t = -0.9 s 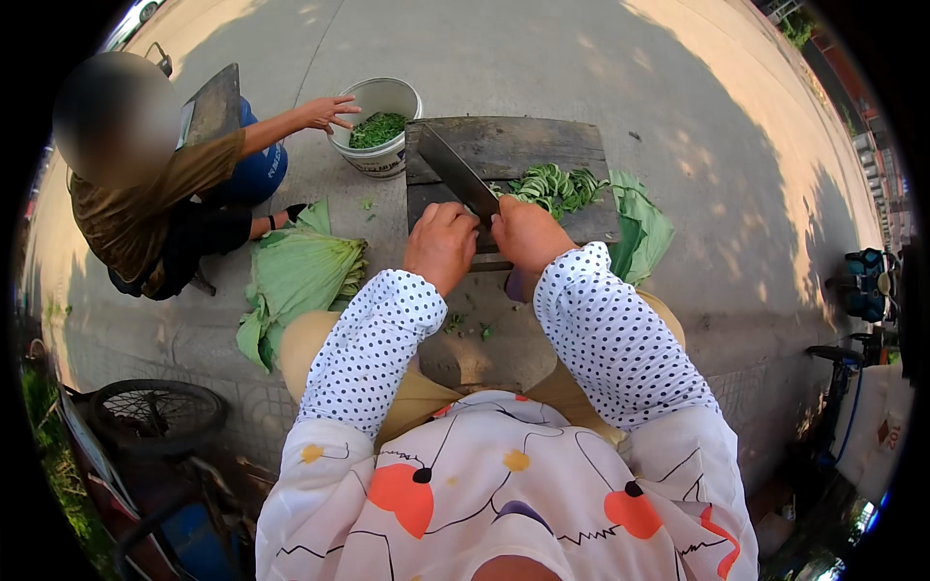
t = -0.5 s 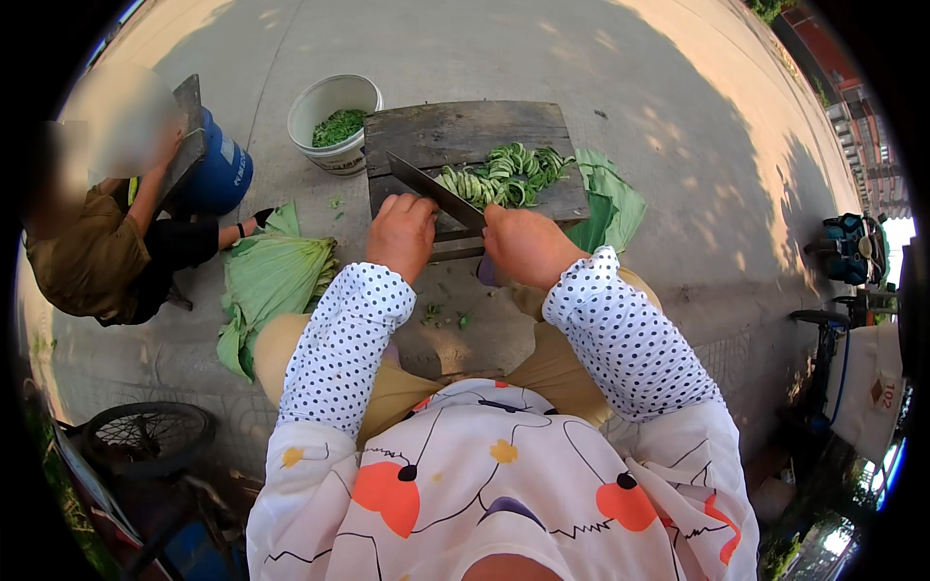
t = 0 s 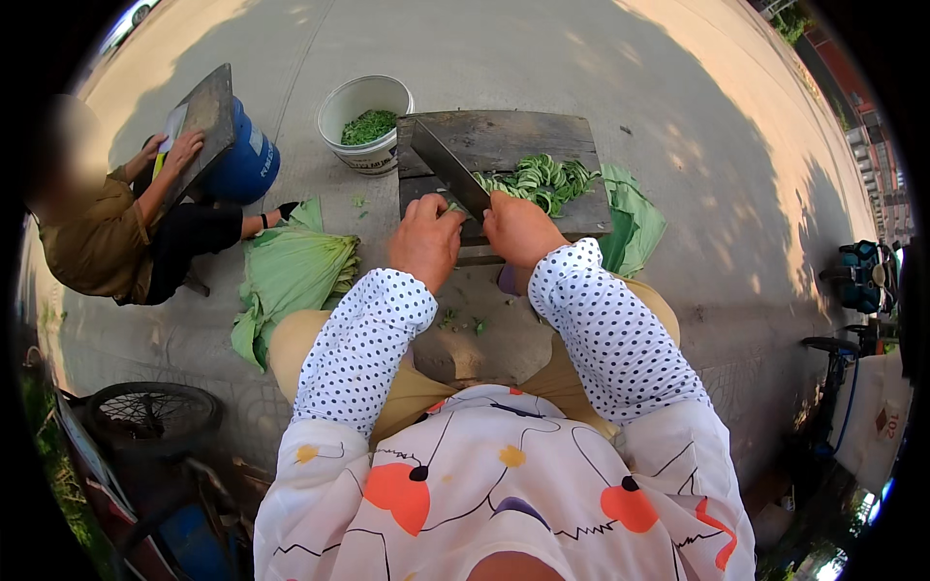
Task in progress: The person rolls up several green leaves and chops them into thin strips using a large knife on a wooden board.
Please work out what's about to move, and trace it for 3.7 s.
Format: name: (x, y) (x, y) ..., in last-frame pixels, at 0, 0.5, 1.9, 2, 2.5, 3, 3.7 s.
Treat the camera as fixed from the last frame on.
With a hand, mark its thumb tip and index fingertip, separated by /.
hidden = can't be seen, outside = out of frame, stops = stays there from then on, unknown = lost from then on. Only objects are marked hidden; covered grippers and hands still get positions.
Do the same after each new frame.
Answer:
cleaver with black handle: (453, 173) (443, 193) (453, 203) (447, 200) (444, 182) (427, 184) (437, 189)
left hand: (454, 229)/(461, 219) (453, 225)/(458, 219) (449, 224)/(451, 219) (450, 225)/(453, 219) (445, 224)/(449, 216) (446, 225)/(446, 220) (441, 226)/(442, 219)
right hand: (487, 214)/(496, 212) (499, 238)/(503, 231) (508, 244)/(514, 239) (502, 244)/(507, 237) (491, 225)/(498, 221) (470, 231)/(477, 221) (482, 228)/(489, 224)

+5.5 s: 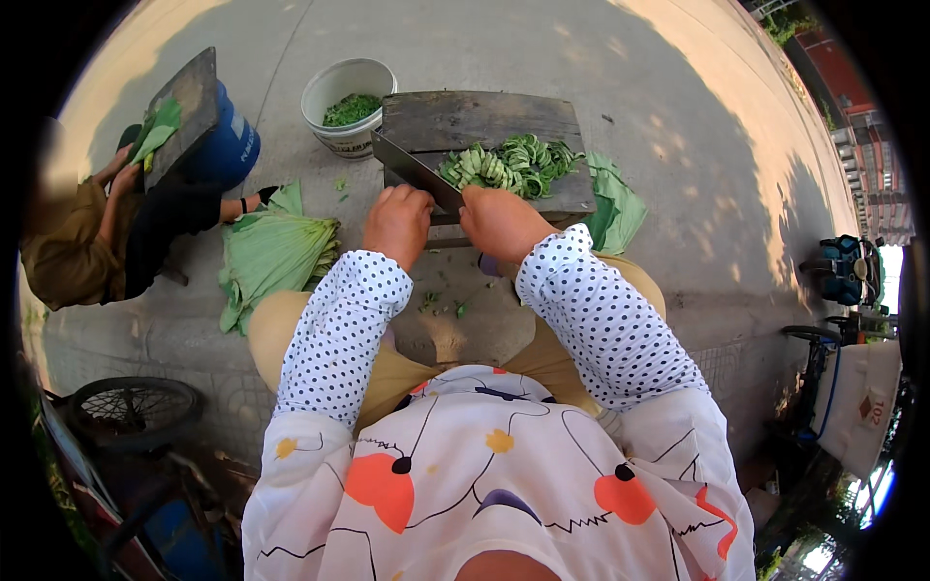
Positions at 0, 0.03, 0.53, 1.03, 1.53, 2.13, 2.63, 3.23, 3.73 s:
cleaver with black handle: (420, 174) (420, 176) (425, 150) (412, 175) (437, 122) stops
pile of green leaf strips: (511, 166) (511, 166) (511, 166) (511, 166) (511, 166) (511, 166) (511, 166) (523, 160) (620, 108)
left hand: (425, 209)/(429, 202) (425, 210)/(429, 203) (426, 213)/(430, 202) (426, 215)/(429, 209) (430, 273)/(425, 257) (461, 264)/(458, 244) (470, 214)/(430, 148) (481, 179)/(479, 138) (493, 73)/outside
right hand: (466, 211)/(473, 209) (467, 215)/(474, 212) (452, 188)/(465, 190) (455, 217)/(465, 212) (473, 171)/(478, 167) (500, 130)/(471, 112) (563, 195)/(569, 134) (497, 182)/(493, 135) (530, 92)/outside

